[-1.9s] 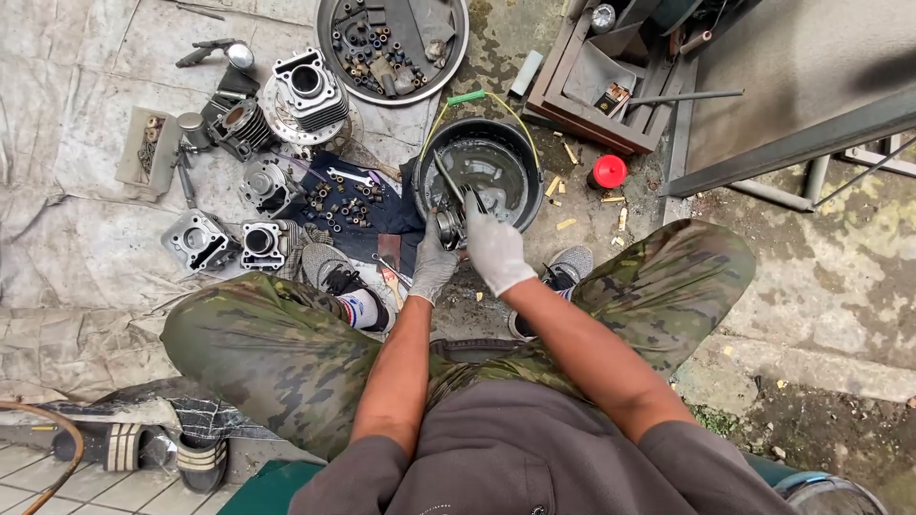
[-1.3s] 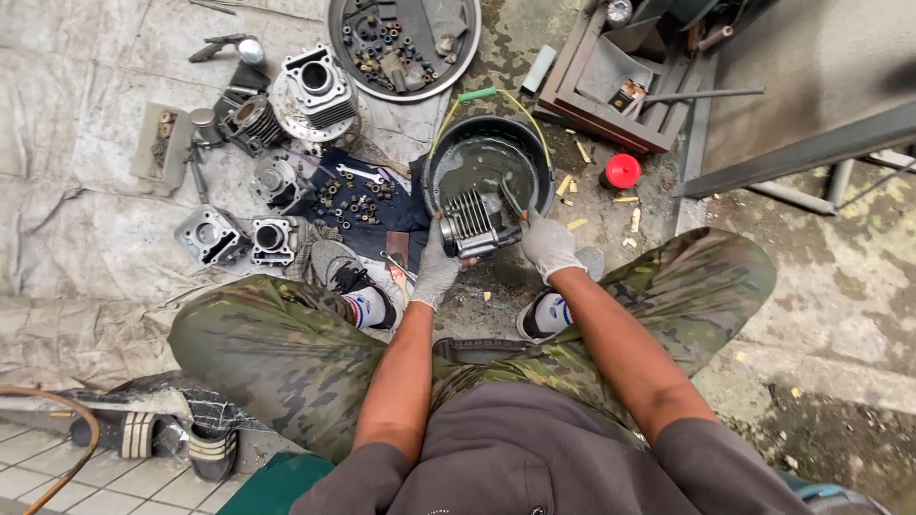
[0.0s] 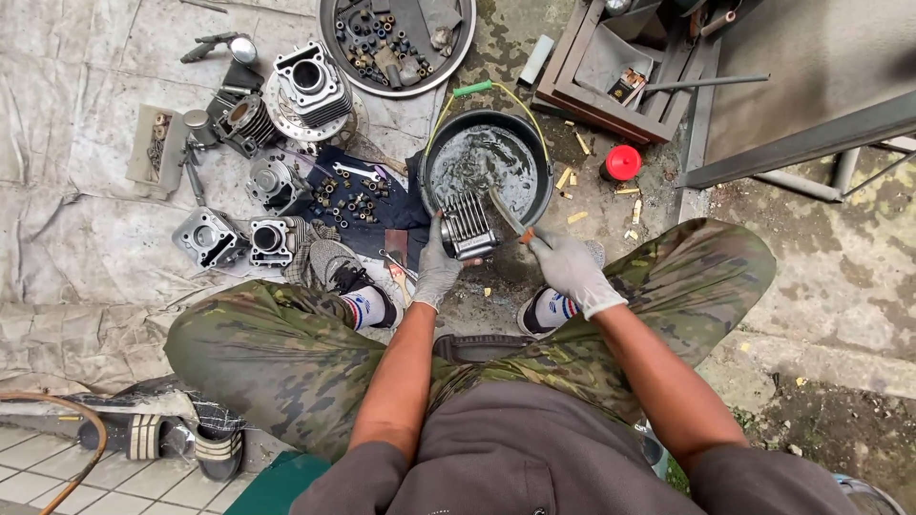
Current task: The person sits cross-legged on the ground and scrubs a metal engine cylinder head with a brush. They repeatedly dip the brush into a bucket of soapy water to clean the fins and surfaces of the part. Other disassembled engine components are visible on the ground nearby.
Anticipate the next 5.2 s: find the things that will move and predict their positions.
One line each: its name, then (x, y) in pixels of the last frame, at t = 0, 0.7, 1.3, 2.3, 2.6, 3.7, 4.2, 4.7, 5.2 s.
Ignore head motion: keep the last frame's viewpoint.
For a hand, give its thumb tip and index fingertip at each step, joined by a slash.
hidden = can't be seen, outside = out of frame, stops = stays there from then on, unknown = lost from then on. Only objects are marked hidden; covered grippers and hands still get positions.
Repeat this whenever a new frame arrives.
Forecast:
orange-handled wire brush: (517, 225) (498, 193) (509, 209) (507, 204) (520, 242) (495, 228) (498, 226) (501, 237) (497, 207)
right hand: (523, 245)/(522, 235) (502, 216)/(505, 205) (512, 231)/(514, 220) (504, 230)/(509, 220) (540, 276)/(538, 250) (503, 264)/(509, 232) (506, 262)/(511, 232) (517, 286)/(520, 253) (512, 241)/(515, 213)

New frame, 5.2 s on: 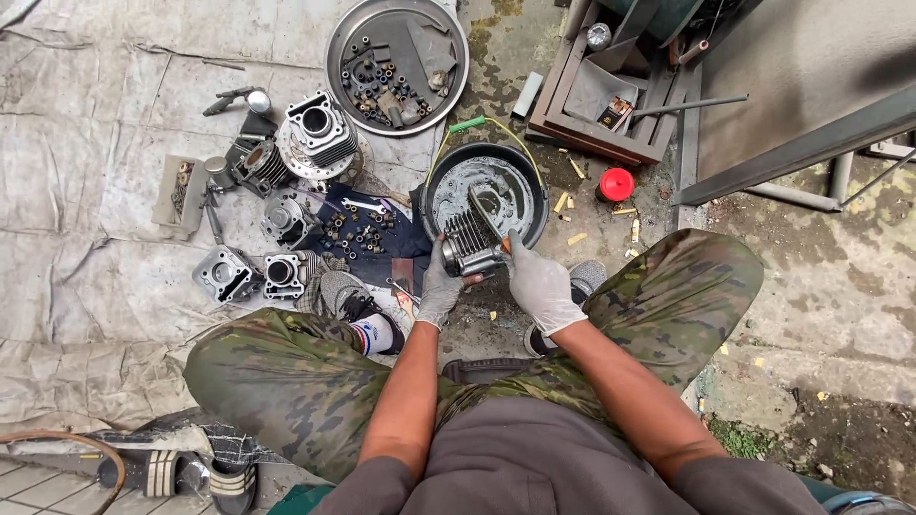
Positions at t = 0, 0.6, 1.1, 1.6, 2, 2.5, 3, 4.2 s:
orange-handled wire brush: (494, 230) (450, 236) (370, 344) (447, 287) (502, 236) (509, 218) (508, 219) (477, 244)
left hand: (491, 273)/(450, 228) (486, 279)/(460, 253) (486, 274)/(444, 228) stops
right hand: (510, 262)/(511, 235) (501, 283)/(486, 231) (571, 426)/(572, 300) (575, 344)/(563, 213) (520, 274)/(526, 245) (520, 230)/(523, 235) (519, 254)/(522, 228) (500, 285)/(496, 248)

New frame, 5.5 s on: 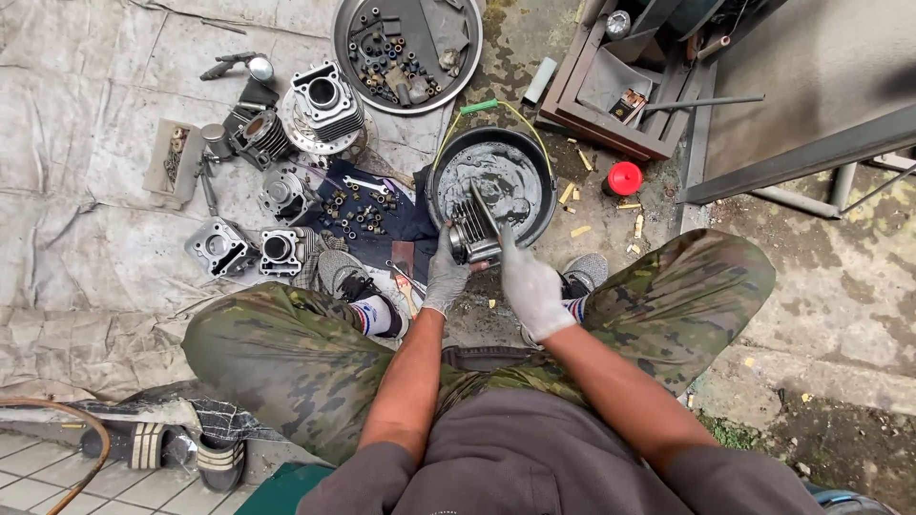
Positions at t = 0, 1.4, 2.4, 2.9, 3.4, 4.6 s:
orange-handled wire brush: (491, 222) (502, 232) (493, 197) (489, 183) (513, 227) (513, 232)
left hand: (490, 262)/(452, 218) (489, 258)/(447, 218) (488, 255)/(447, 216) (487, 254)/(445, 217) (488, 252)/(445, 215) (490, 236)/(449, 198)
right hand: (502, 259)/(503, 233) (514, 266)/(516, 239) (507, 232)/(507, 207) (503, 205)/(498, 185) (517, 239)/(521, 233) (516, 249)/(520, 233)

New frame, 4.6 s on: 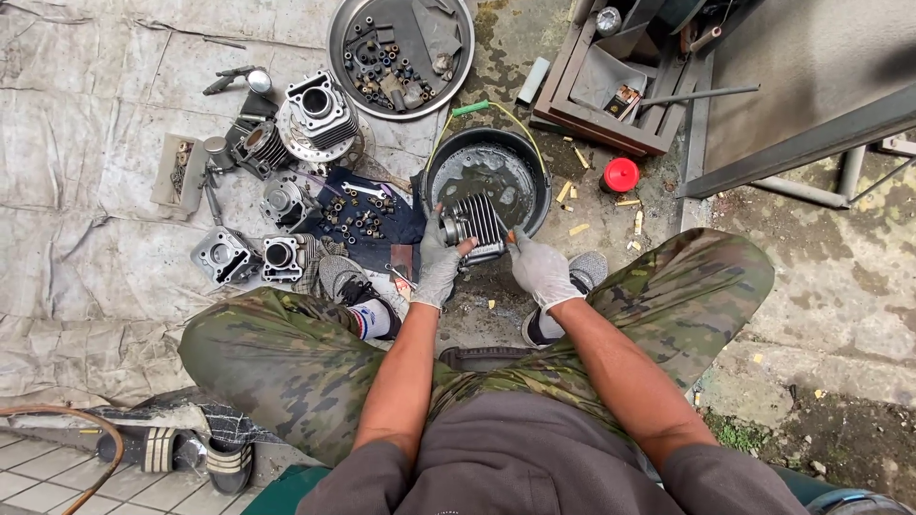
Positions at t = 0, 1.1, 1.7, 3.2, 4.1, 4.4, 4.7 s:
orange-handled wire brush: (507, 232) (507, 230) (515, 215) (502, 237) (499, 235) (492, 210) (480, 193)
left hand: (482, 236)/(442, 200) (485, 240)/(440, 197) (492, 259)/(448, 214) stops
right hand: (510, 249)/(515, 233) (511, 243)/(514, 232) (523, 231)/(527, 221) (511, 260)/(513, 240) (510, 262)/(510, 238) (501, 232)/(502, 223) (491, 210)/(493, 200)

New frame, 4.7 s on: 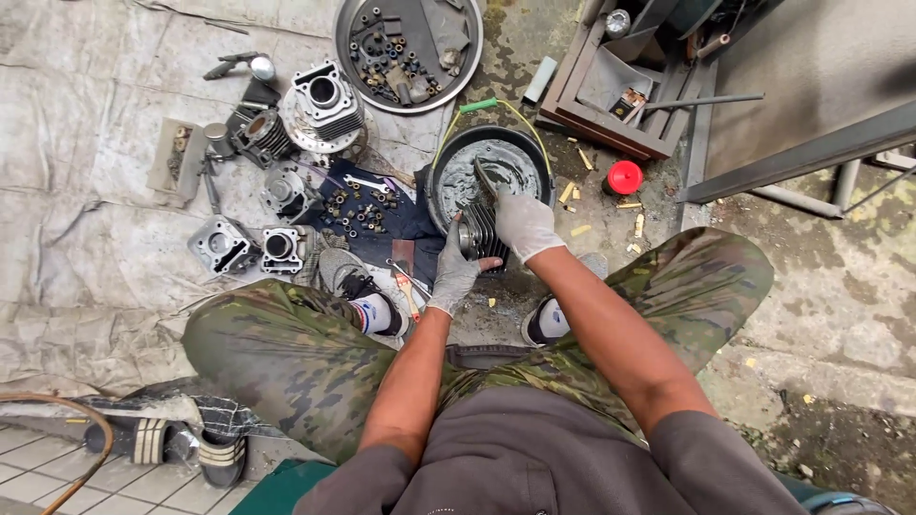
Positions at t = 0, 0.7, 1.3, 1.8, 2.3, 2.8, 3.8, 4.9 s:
orange-handled wire brush: (490, 189) (507, 230) (496, 206) (539, 190) (516, 221) (522, 220) (539, 222) (521, 226)
right hand: (500, 206)/(502, 196) (524, 260)/(521, 241) (504, 245)/(508, 209) (545, 215)/(546, 199) (513, 227)/(511, 221) (535, 247)/(527, 227) (556, 242)/(553, 229) (533, 253)/(533, 234)

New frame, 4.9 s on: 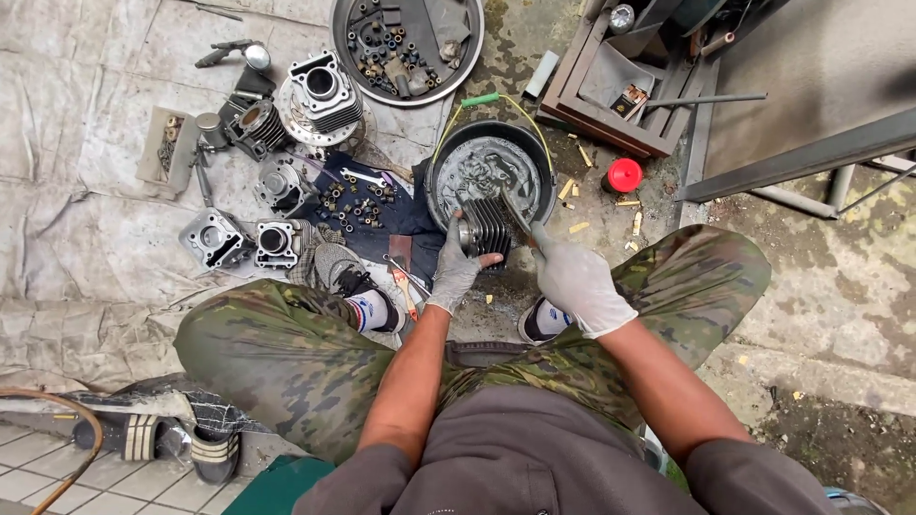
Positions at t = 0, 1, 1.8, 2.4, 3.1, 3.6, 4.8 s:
orange-handled wire brush: (522, 225) (514, 214) (516, 228) (518, 218) (527, 183) (494, 182) (505, 199)
right hand: (535, 253)/(534, 233) (524, 237)/(521, 216) (535, 271)/(526, 239) (527, 225)/(528, 223) (537, 200)/(537, 184) (503, 195)/(506, 197) (525, 220)/(526, 229)

